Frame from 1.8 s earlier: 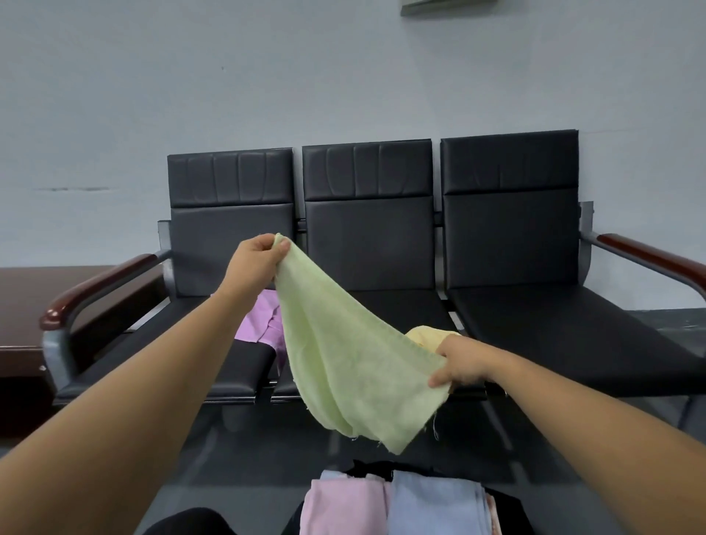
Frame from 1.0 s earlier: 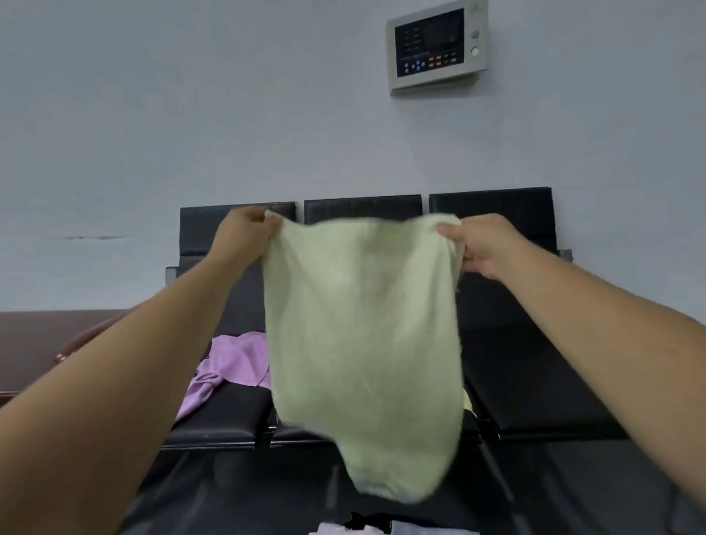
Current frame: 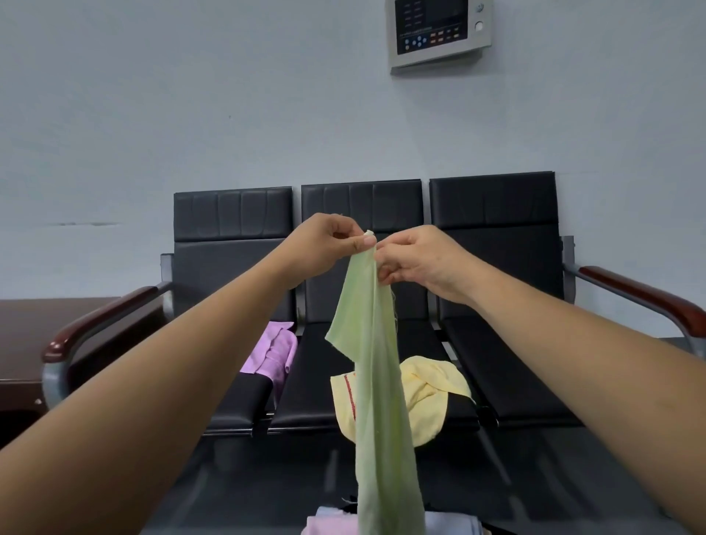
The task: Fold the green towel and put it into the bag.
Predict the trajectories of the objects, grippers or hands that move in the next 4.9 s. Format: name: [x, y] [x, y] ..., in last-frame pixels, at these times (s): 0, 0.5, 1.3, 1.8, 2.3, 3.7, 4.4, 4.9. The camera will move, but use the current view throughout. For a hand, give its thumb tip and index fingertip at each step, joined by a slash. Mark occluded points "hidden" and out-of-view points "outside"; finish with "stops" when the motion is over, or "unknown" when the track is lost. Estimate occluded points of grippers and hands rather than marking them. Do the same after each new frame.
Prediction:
light green striped towel: [382, 386] [398, 385] [379, 388] [397, 384] [399, 426] [388, 395] [393, 419] [395, 410]
left hand: [378, 239]/[361, 255] [362, 323]/[351, 333] [350, 259]/[352, 257] [385, 310]/[391, 315] [385, 332]/[396, 333] [370, 346]/[379, 335] [364, 370]/[375, 359] [357, 357]/[364, 367]
right hand: [375, 258]/[368, 262] [409, 233]/[402, 244] [402, 277]/[394, 272] [395, 255]/[385, 255] [415, 323]/[411, 325] [428, 328]/[424, 327] [421, 374]/[421, 368] [409, 360]/[411, 350]

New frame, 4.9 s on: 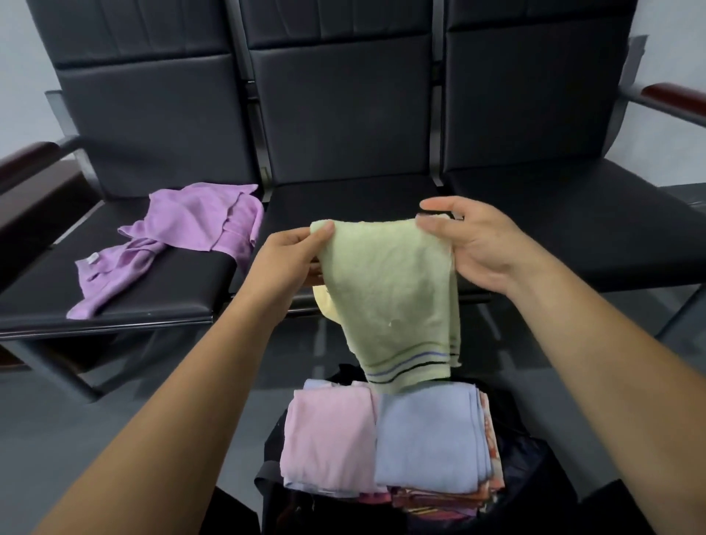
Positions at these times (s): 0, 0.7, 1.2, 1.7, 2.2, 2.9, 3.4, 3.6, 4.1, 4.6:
light green striped towel: [392, 298] [394, 301] [390, 281] [371, 109] [370, 237] [365, 258] [365, 256] [364, 255] [361, 240] [369, 243]
left hand: [332, 226]/[345, 241] [344, 246]/[346, 233] [332, 208]/[333, 206] [299, 5]/[289, 13] [323, 204]/[319, 208] [319, 221]/[317, 227] [327, 247]/[319, 256] [335, 249]/[325, 258] [338, 224]/[329, 232] [334, 242]/[337, 238]
right hand: [415, 227]/[416, 212] [427, 257]/[422, 214] [432, 228]/[431, 212] outside [400, 219]/[406, 215] [381, 216]/[383, 214] [402, 233]/[409, 238] [392, 236]/[404, 240] [376, 212]/[385, 217] [395, 227]/[392, 223]

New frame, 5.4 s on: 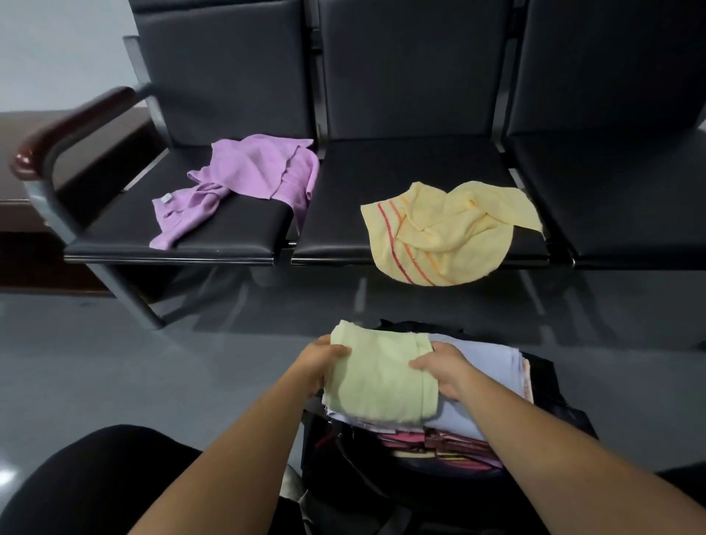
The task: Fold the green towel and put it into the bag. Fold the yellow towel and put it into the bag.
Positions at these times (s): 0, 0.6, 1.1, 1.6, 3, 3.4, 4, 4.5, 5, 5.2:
yellow towel with red stripes: [443, 233] [443, 233] [447, 228] [447, 220] [425, 198] [436, 191] [454, 180] [465, 130] [431, 212] [421, 229]
left hand: [347, 352]/[350, 344] [376, 257]/[379, 259] [415, 219]/[416, 219] [398, 180]/[403, 184] outside outside [454, 4]/[435, 33] outside outside outside
right hand: [410, 370]/[409, 357] [447, 262]/[448, 267] [491, 224]/[503, 207] [512, 182]/[507, 197] outside outside outside outside outside/[449, 21] [444, 48]/[464, 87]

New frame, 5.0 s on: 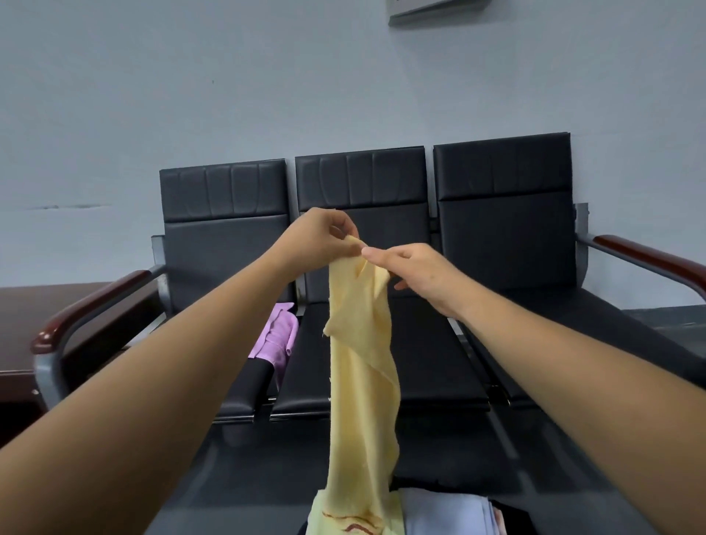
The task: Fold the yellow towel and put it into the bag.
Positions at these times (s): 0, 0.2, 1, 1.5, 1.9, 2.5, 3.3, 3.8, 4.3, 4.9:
yellow towel with red stripes: [362, 386] [359, 395] [373, 367] [370, 374] [388, 360] [387, 386] [414, 389] [393, 395] [405, 385] [407, 394]
left hand: [363, 246]/[357, 245] [367, 258]/[361, 259] [331, 248]/[331, 248] [355, 237]/[358, 243] [387, 361]/[389, 353] [368, 327]/[372, 320] [387, 366]/[392, 369] [372, 329]/[378, 326] [367, 332]/[379, 334] [364, 334]/[369, 329]
right hand: [358, 250]/[366, 277] [365, 289]/[380, 304] [419, 257]/[413, 247] [380, 261]/[379, 265] [398, 231]/[391, 232] [415, 336]/[400, 359] [426, 327]/[420, 323] [429, 342]/[416, 339] [430, 336]/[421, 333] [435, 334]/[428, 333]

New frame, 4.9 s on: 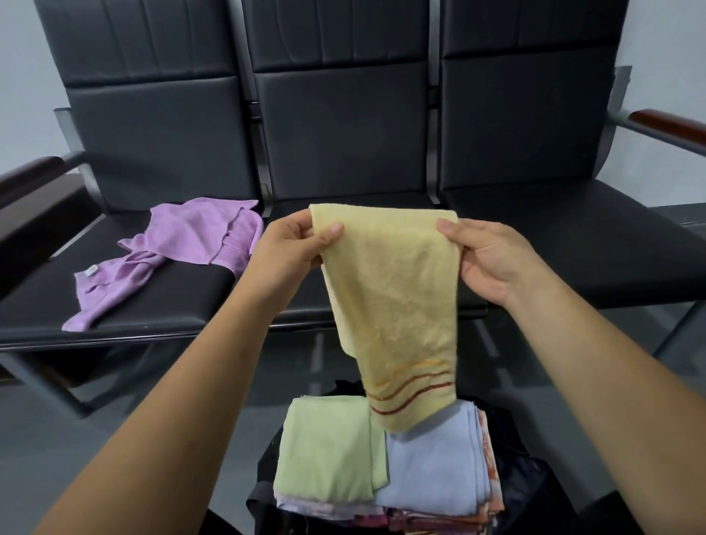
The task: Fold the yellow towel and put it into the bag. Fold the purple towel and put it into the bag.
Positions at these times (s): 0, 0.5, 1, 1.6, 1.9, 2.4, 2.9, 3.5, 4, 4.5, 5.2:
yellow towel with red stripes: [395, 307] [374, 238] [360, 96] [364, 269] [361, 253] [361, 263] [362, 254] [440, 420] [445, 456] [442, 430] [442, 430]
purple towel: [205, 232] [205, 232] [205, 232] [205, 232] [205, 232] [205, 232] [205, 232] [205, 232] [205, 232] [205, 232] [172, 223]
left hand: [338, 228]/[346, 222] [326, 165]/[326, 169] [319, 56]/[318, 59] [333, 274]/[327, 272] [326, 231]/[322, 234] [335, 246]/[319, 251] [341, 232]/[332, 231] [403, 367]/[397, 367] [384, 398]/[376, 408] [240, 298]/[244, 300] [201, 262]/[204, 251]
right hand: [438, 227]/[427, 227] [421, 157]/[420, 155] [417, 49]/[418, 51] [405, 266]/[407, 276] [391, 232]/[395, 229] [377, 241]/[396, 238] [392, 239]/[392, 240] [460, 382]/[462, 383] [473, 397]/[484, 398] [338, 281]/[336, 288] [229, 255]/[233, 245]

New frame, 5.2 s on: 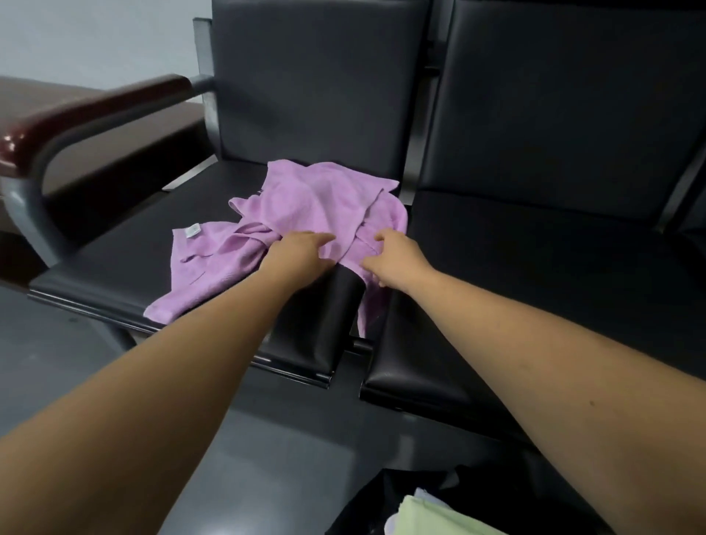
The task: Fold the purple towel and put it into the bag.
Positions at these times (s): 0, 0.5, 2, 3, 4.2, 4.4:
purple towel: [329, 210] [335, 196] outside outside hidden hidden
left hand: [327, 259]/[331, 242] [289, 190]/[289, 195] unknown
right hand: [368, 261]/[372, 245] [391, 172]/[387, 176] unknown

